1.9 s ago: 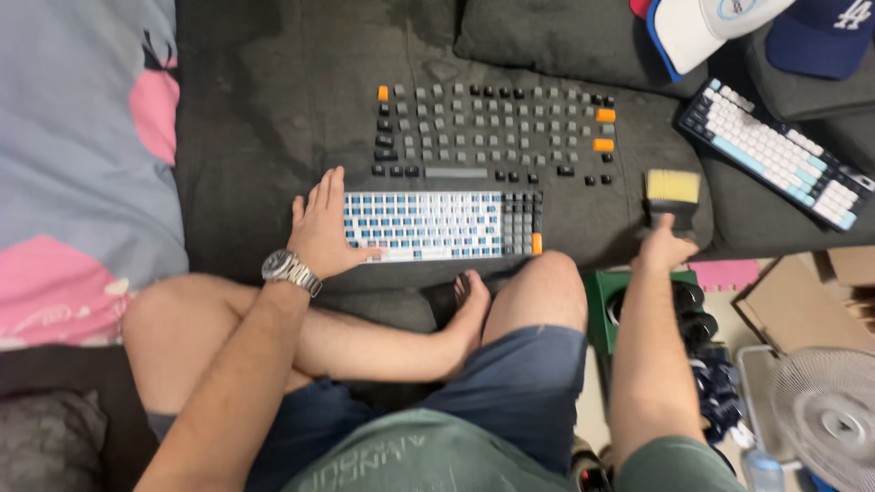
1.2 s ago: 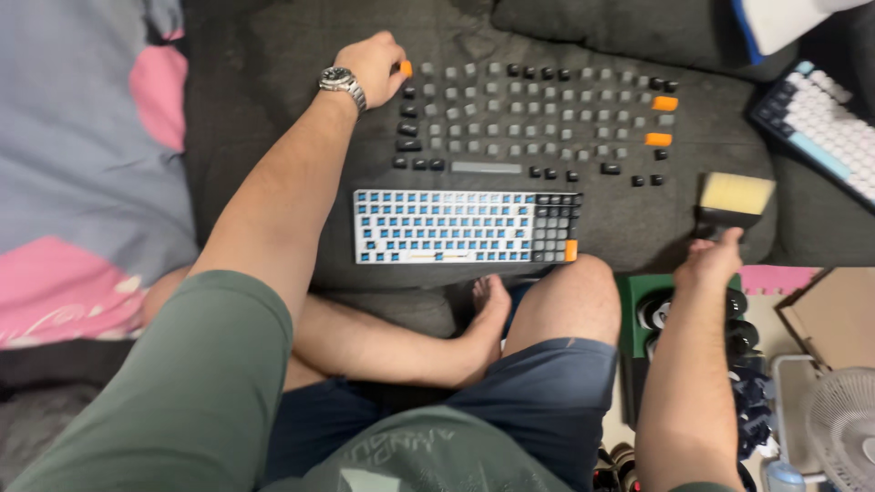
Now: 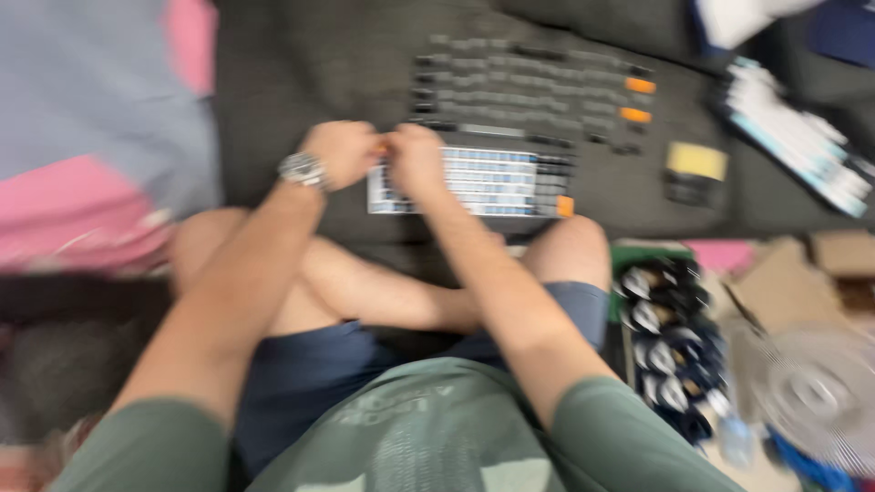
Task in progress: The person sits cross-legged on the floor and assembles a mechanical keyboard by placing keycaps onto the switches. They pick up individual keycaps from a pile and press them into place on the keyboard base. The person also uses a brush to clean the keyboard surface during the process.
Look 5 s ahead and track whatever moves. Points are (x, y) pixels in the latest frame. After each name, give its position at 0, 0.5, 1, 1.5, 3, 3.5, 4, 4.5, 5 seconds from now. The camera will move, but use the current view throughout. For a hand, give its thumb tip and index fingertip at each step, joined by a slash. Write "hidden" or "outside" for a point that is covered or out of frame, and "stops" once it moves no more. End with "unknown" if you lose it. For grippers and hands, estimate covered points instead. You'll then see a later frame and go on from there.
small black keycap: (424, 61) (424, 61) (424, 61) (424, 61) (433, 73) (392, 116) (384, 154) stops
left hand: (375, 156)/(369, 151) (369, 138)/(370, 137) (369, 140)/(370, 139) (374, 143)/(373, 143) (366, 128)/(367, 135) (387, 124)/(389, 117) (371, 136)/(375, 157) (366, 149)/(368, 156) (377, 159)/(375, 156)
right hand: (387, 150)/(383, 144) (381, 145)/(383, 142) (379, 146)/(384, 146) (381, 150)/(387, 149) (435, 76)/(435, 65) (398, 123)/(396, 108) (389, 165)/(392, 152) (380, 168)/(378, 153) (378, 165)/(381, 149)

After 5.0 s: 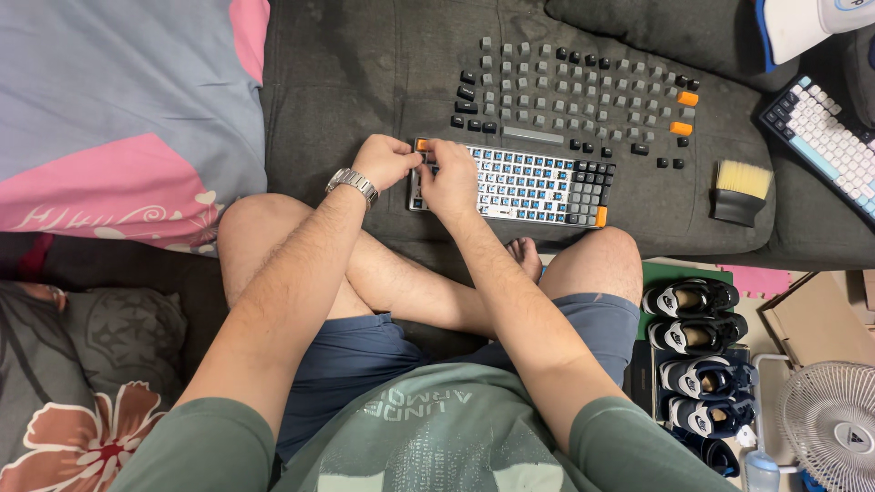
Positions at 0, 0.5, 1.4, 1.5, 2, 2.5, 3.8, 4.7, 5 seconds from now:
left hand: (419, 159)/(417, 156) (419, 158)/(413, 158) (416, 156)/(416, 152) (415, 157)/(415, 152) (418, 154)/(408, 143) (420, 155)/(408, 133) (415, 150)/(410, 129) (424, 142)/(415, 141) (419, 139)/(415, 145)
right hand: (421, 165)/(425, 150) (423, 167)/(430, 165) (428, 164)/(430, 161) (428, 163)/(430, 159) (427, 160)/(430, 158) (426, 160)/(429, 158) (455, 152)/(459, 147) (477, 83)/(477, 76) (476, 81)/(476, 76)

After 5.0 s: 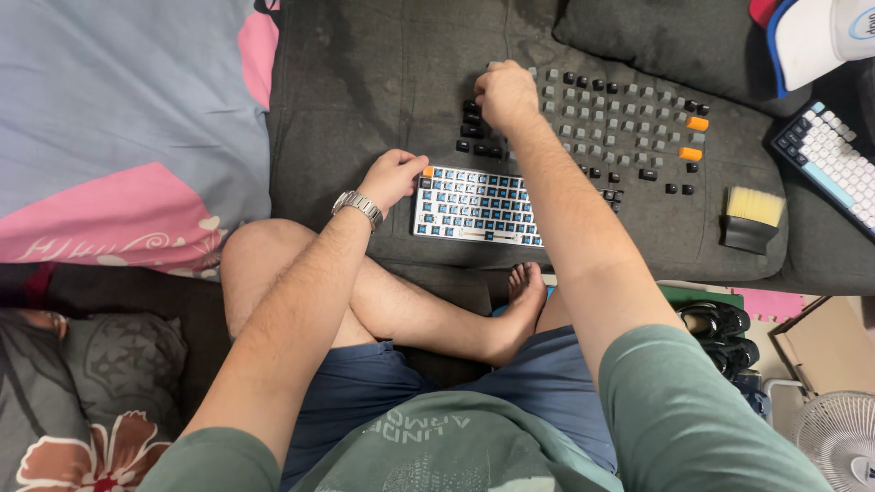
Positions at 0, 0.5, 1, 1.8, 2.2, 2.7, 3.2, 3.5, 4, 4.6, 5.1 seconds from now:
black Tab keycap: (479, 90) (471, 92) (439, 175) (436, 184) stops
left hand: (425, 159)/(421, 164) (413, 147)/(420, 155) (418, 157)/(420, 149) (425, 183)/(421, 148) (425, 184)/(422, 149) (421, 182)/(422, 149) (428, 184)/(423, 149) (428, 184)/(423, 149) (428, 185)/(422, 148) (435, 171)/(424, 150) (425, 153)/(424, 148)
right hand: (481, 102)/(481, 96) (474, 100)/(481, 90) (445, 183)/(448, 171) (433, 193)/(440, 179) (438, 193)/(444, 181) (437, 195)/(443, 182) (438, 194)/(442, 183) (439, 194)/(442, 183) (438, 193)/(443, 187) (485, 108)/(487, 97) (478, 106)/(482, 98)

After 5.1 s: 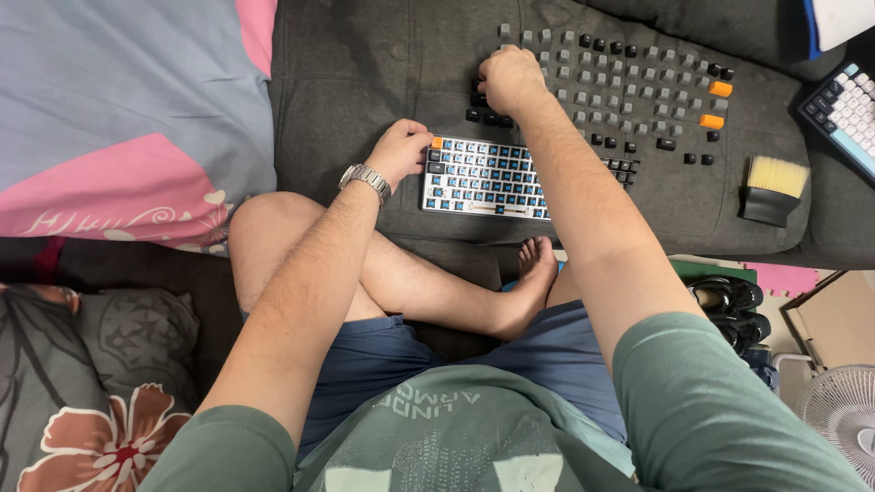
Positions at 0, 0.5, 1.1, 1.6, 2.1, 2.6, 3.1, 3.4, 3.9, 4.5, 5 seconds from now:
black Caps Lock keycap: (480, 85) (482, 80) (442, 180) (441, 181) (443, 183) (442, 185) (434, 182) stops
long black Shift keycap: (480, 100) (480, 100) (480, 100) (480, 100) (480, 100) (480, 100) (480, 100) (480, 100) (480, 100) (483, 84) (435, 190)
left hand: (429, 137)/(428, 132) (433, 165)/(429, 130) (432, 179)/(433, 131) (431, 182)/(432, 134) (434, 185)/(432, 134) (433, 183)/(431, 133) (436, 175)/(432, 131) (432, 160)/(428, 134) (425, 145)/(429, 131) (428, 146)/(429, 134) (429, 176)/(426, 128)
right hand: (483, 88)/(487, 80) (489, 89)/(492, 81) (444, 194)/(447, 186) (442, 192)/(450, 183) (447, 192)/(449, 184) (445, 192)/(448, 186) (491, 129)/(495, 124) (498, 97)/(498, 78) (497, 91)/(493, 82) (494, 94)/(497, 82) (449, 200)/(450, 191)

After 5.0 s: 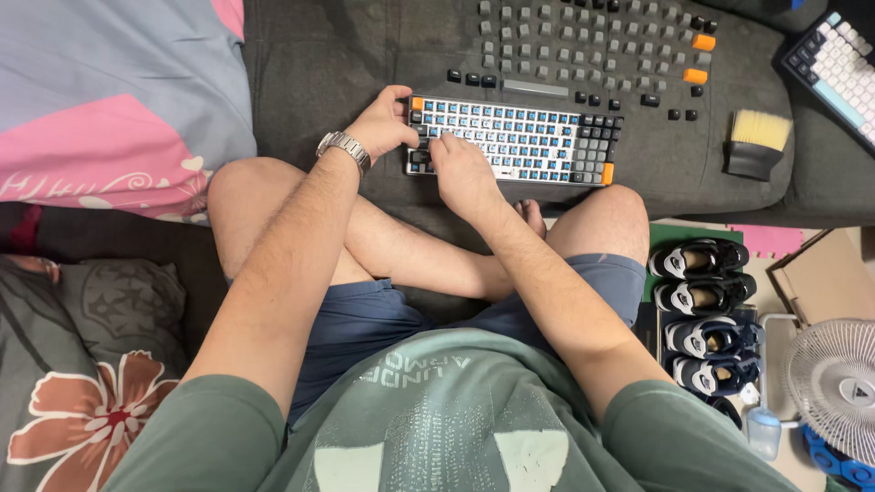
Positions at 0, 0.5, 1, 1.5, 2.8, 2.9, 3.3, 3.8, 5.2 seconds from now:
small black keycap: (454, 75) (454, 75) (454, 75) (454, 75) (454, 75) (454, 75) (454, 75) (454, 75) (408, 169)
left hand: (414, 142)/(411, 92) (418, 159)/(415, 88) (422, 161)/(416, 91) (421, 160)/(416, 91) (409, 99)/(414, 106) (407, 99)/(410, 106) (412, 109)/(407, 102) (422, 120)/(405, 97) (387, 161)/(389, 160)
right hand: (436, 166)/(437, 156) (437, 163)/(437, 151) (434, 166)/(439, 156) (436, 165)/(439, 157) (607, 137)/(600, 156) (605, 137)/(599, 157) (599, 138)/(599, 159) (598, 129)/(618, 132) (418, 181)/(418, 167)

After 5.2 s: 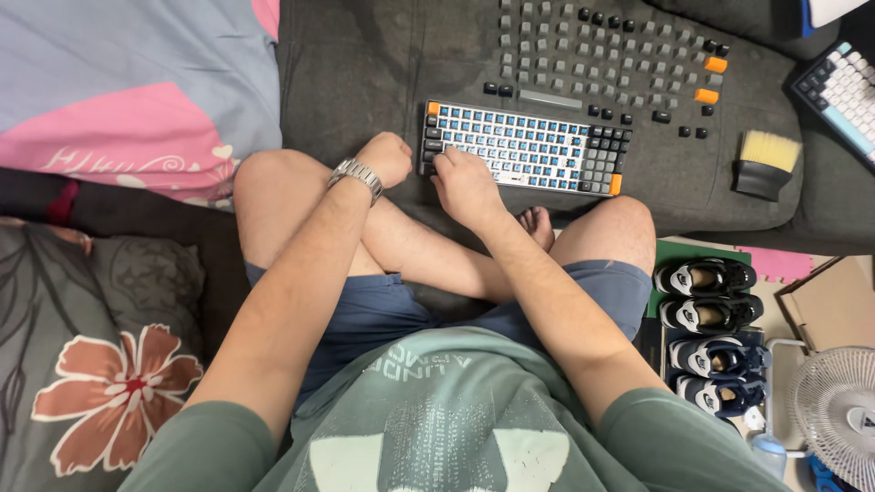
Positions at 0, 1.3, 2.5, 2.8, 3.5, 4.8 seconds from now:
small black keycap: (489, 87) (489, 87) (484, 89) (488, 89) (444, 164) (446, 171)
left hand: (407, 160)/(408, 160) (426, 173)/(414, 165) (413, 139)/(417, 157) (413, 139)/(418, 156) (423, 162)/(413, 161) (434, 171)/(415, 165)
right hand: (436, 181)/(437, 167) (445, 179)/(451, 168) (490, 94)/(491, 77) (488, 93)/(492, 78) (447, 173)/(448, 159) (448, 180)/(457, 170)

